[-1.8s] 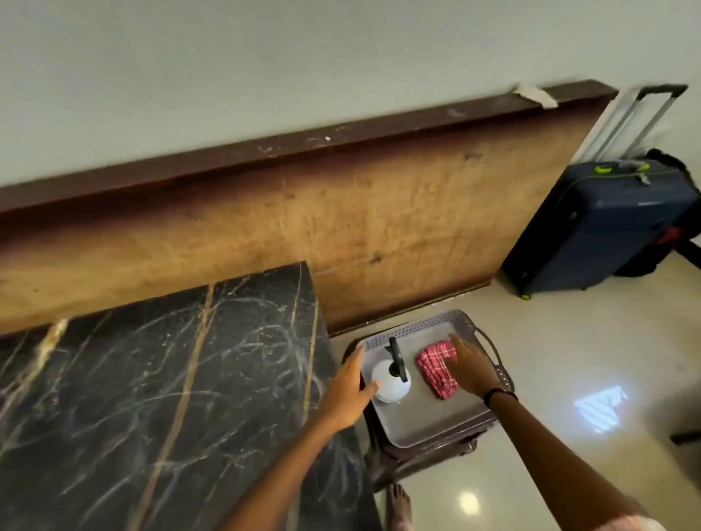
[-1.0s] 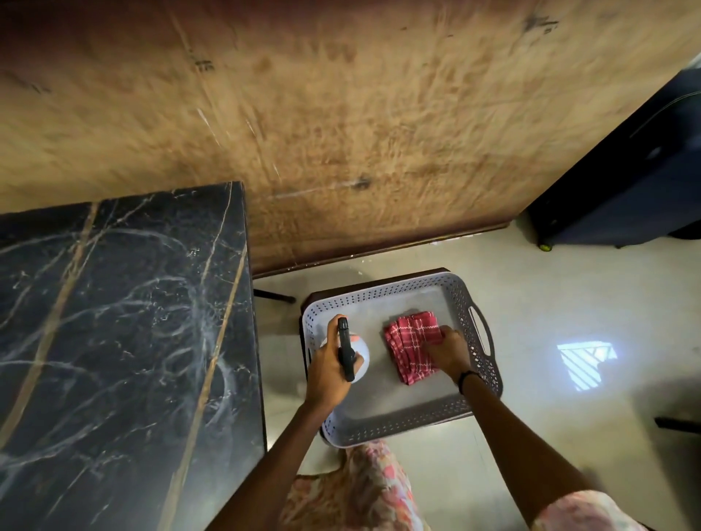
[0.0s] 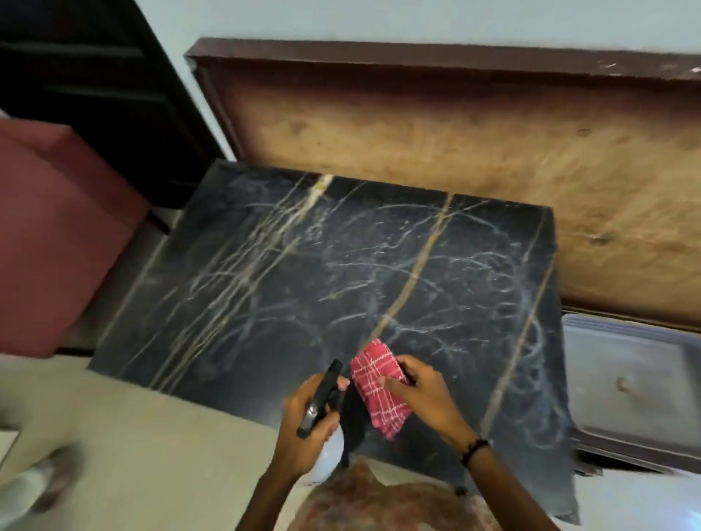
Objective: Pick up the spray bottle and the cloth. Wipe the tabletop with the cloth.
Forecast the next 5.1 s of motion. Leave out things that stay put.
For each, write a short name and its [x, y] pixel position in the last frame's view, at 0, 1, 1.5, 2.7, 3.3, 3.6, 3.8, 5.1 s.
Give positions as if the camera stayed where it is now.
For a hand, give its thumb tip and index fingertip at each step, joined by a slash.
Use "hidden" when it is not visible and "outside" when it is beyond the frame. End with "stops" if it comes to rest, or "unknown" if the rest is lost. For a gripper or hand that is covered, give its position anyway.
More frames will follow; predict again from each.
white spray bottle with black trigger: [326, 447] [196, 463] [196, 447] [195, 449] [195, 453] [200, 441] [185, 439] [33, 405]
red checked cloth: [380, 386] [286, 371] [286, 371] [286, 371] [286, 371] [286, 370] [283, 375] [128, 332]
left hand: [334, 414]/[344, 387] [263, 419]/[264, 418] [264, 403]/[257, 406] [264, 405]/[257, 407] [265, 408]/[262, 405] [270, 403]/[268, 402] [245, 395]/[238, 405] [18, 355]/[28, 339]
right hand: [382, 381]/[382, 371] [314, 383]/[317, 361] [318, 401]/[314, 368] [317, 406]/[313, 368] [318, 399]/[313, 366] [306, 377]/[315, 357] [296, 370]/[299, 373] [103, 363]/[121, 341]

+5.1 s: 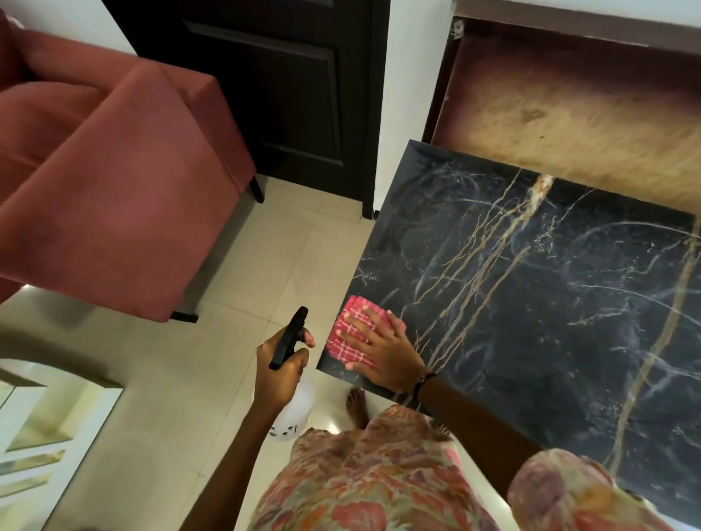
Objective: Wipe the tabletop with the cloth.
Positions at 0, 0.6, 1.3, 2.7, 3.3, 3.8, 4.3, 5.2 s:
white spray bottle with black trigger: [294, 407] [292, 387] [304, 371] [350, 289] [367, 265] [377, 241] [386, 218] [400, 194]
red checked cloth: [357, 332] [362, 322] [363, 330] [378, 270] [392, 240] [414, 201] [440, 193] [415, 159]
left hand: [301, 357]/[312, 342] [299, 338]/[312, 322] [310, 325]/[323, 315] [356, 253]/[371, 239] [370, 227]/[384, 215] [381, 206]/[392, 197] [393, 183]/[404, 175] [410, 163]/[417, 156]
right hand: [352, 368]/[350, 341] [351, 356]/[352, 333] [352, 364]/[352, 339] [371, 297]/[364, 277] [382, 265]/[377, 246] [403, 221]/[402, 205] [435, 214]/[430, 197] [403, 181]/[401, 168]

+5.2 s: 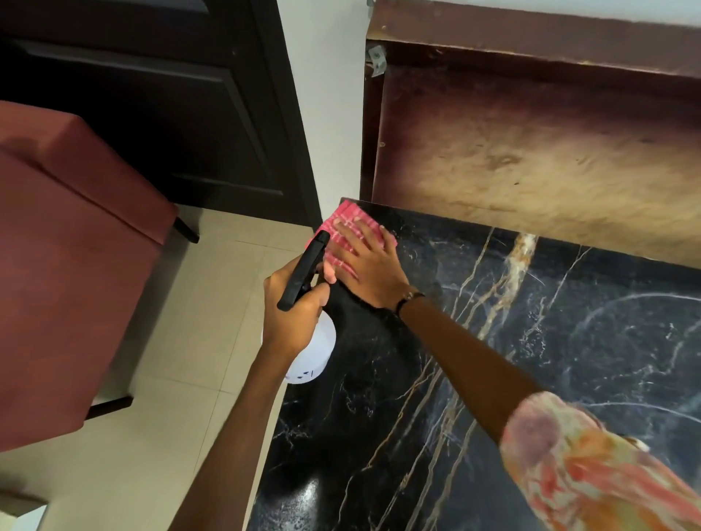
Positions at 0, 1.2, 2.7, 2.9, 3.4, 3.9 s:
white spray bottle with black trigger: [313, 346] [355, 348] [378, 458] [372, 494] outside outside
red checked cloth: [349, 232] [416, 258] [446, 320] [512, 378] [462, 431] [435, 476]
left hand: [325, 287]/[336, 276] [376, 294]/[388, 286] [397, 378]/[420, 379] [391, 405]/[411, 408] [388, 477]/[413, 484] outside
right hand: [335, 268]/[332, 244] [410, 288]/[403, 264] [435, 356]/[428, 325] [504, 418]/[496, 377] [459, 478]/[446, 434] outside/[413, 483]

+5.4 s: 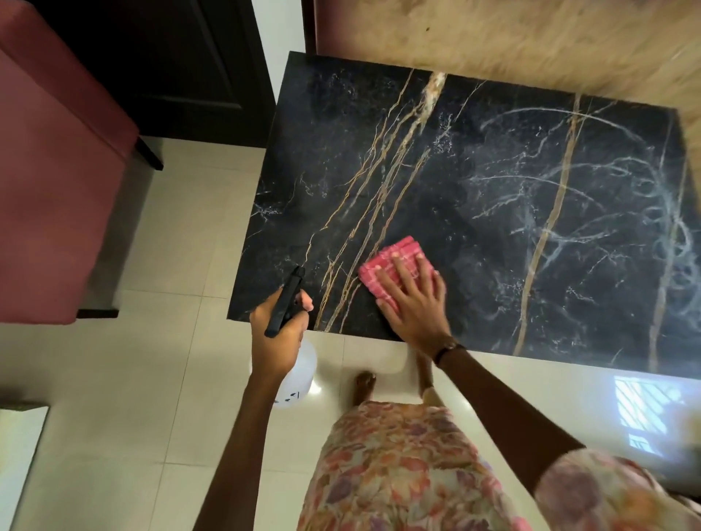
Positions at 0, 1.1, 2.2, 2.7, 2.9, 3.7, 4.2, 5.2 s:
white spray bottle with black trigger: [297, 370] [400, 344] [473, 280] [468, 223] [460, 214] [451, 155] [451, 138] [501, 152]
red checked cloth: [394, 268] [509, 282] [499, 216] [508, 189] [467, 180] [505, 126] [498, 107] [518, 112]
left hand: [301, 310]/[312, 305] [411, 291]/[425, 289] [477, 229]/[493, 224] [478, 182]/[490, 176] [475, 167]/[477, 169] [465, 108]/[472, 107] [466, 96]/[479, 90] [514, 109]/[523, 109]
right hand: [381, 301]/[382, 269] [501, 312]/[498, 283] [494, 246]/[484, 221] [505, 217]/[497, 194] [459, 210]/[448, 190] [506, 148]/[498, 133] [494, 129]/[487, 113] [518, 138]/[507, 122]

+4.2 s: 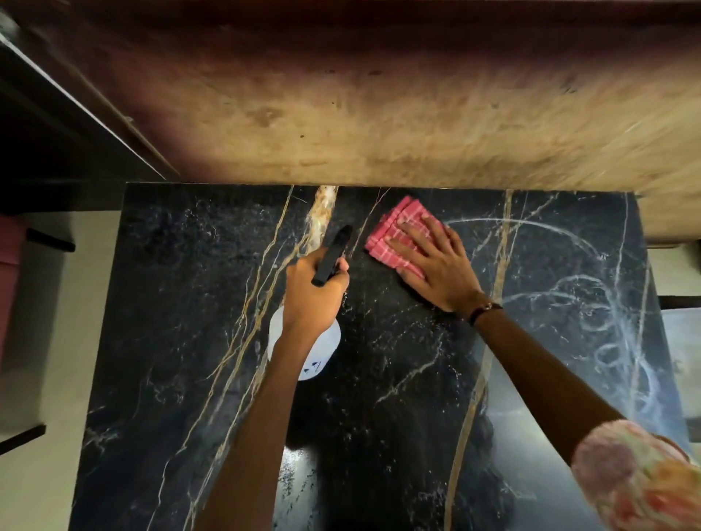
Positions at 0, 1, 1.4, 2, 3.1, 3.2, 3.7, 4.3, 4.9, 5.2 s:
white spray bottle with black trigger: [319, 344] [390, 351] [424, 355] [445, 389] [481, 515] outside outside outside outside outside
red checked cloth: [403, 234] [430, 235] [477, 198] [478, 236] [491, 327] [482, 370] [486, 386] [482, 472] [464, 530] [569, 526]
left hand: [342, 264]/[350, 270] [409, 275]/[417, 279] [442, 278]/[447, 283] [463, 305]/[470, 316] [488, 419]/[499, 429] [494, 431]/[505, 450] [491, 488]/[499, 497] outside outside outside
right hand: [400, 268]/[393, 238] [432, 273]/[420, 246] [466, 227]/[461, 201] [474, 270]/[466, 240] [487, 362]/[473, 330] [483, 413]/[461, 384] [488, 426]/[472, 392] [487, 520]/[468, 480] outside outside/[552, 522]

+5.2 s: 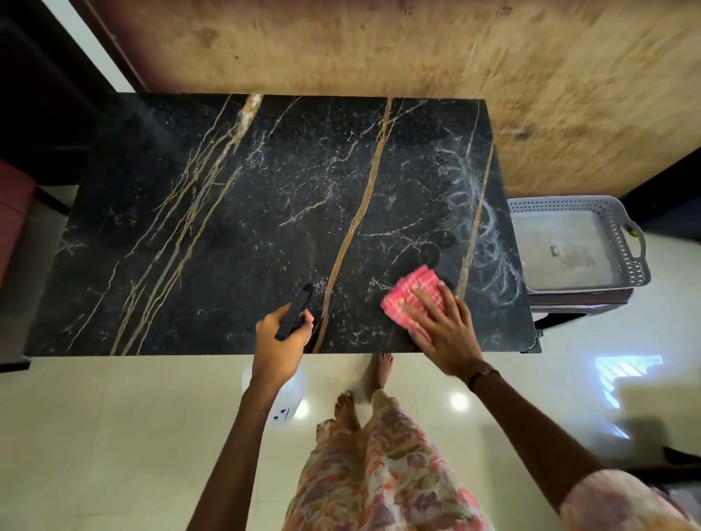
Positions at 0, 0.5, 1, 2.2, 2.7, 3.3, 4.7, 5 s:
white spray bottle with black trigger: [288, 392] [329, 380] [395, 359] [423, 299] [407, 250] [404, 207] [395, 189] [376, 194]
red checked cloth: [415, 299] [461, 316] [503, 324] [491, 235] [485, 217] [484, 161] [426, 103] [405, 132]
left hand: [309, 316]/[316, 321] [355, 311]/[358, 315] [413, 292]/[423, 295] [432, 243]/[443, 242] [425, 203]/[434, 202] [424, 168]/[433, 164] [406, 144]/[407, 148] [388, 149]/[392, 151]
right hand: [413, 329]/[408, 305] [462, 347]/[455, 322] [508, 355]/[495, 330] [494, 262]/[484, 239] [487, 245]/[478, 222] [483, 184]/[479, 167] [419, 122]/[418, 106] [410, 157]/[399, 142]

